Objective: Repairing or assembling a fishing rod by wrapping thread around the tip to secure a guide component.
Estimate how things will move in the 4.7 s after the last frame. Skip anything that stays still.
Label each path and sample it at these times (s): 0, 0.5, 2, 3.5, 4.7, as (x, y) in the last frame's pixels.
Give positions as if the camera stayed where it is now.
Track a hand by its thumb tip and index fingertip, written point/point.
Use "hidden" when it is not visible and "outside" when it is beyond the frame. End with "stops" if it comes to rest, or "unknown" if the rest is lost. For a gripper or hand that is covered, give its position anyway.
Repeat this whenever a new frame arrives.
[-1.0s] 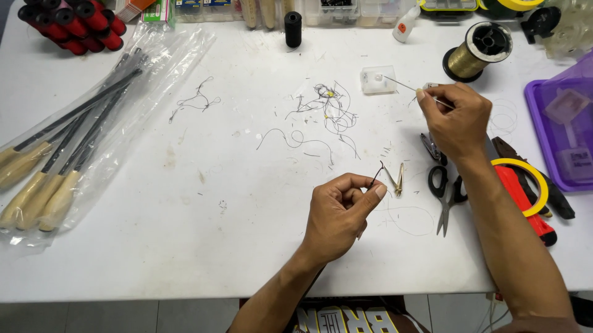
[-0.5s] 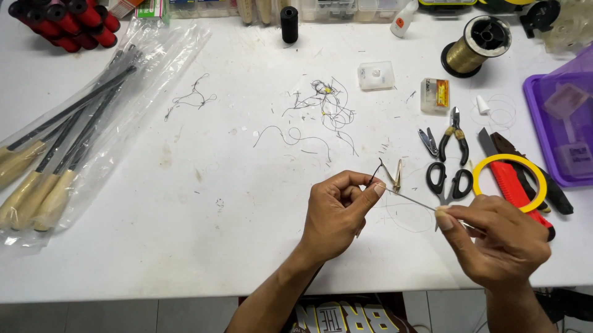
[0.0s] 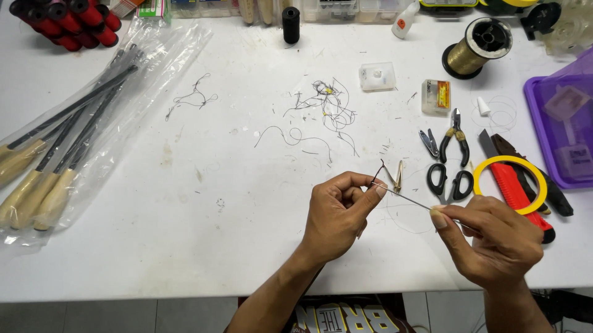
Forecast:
long thin metal needle: (411, 200) (410, 201) (396, 104) stops
gold nail clipper: (396, 180) (396, 180) (396, 180) (396, 180) (426, 174)
left hand: (383, 187)/(381, 194) (384, 187)/(382, 193) (384, 190)/(383, 186) (387, 192)/(379, 171) (392, 197)/(390, 196)
right hand: (435, 208)/(445, 208) (433, 207)/(442, 208) (409, 179)/(378, 187) (409, 168)/(415, 159) (434, 182)/(458, 137)

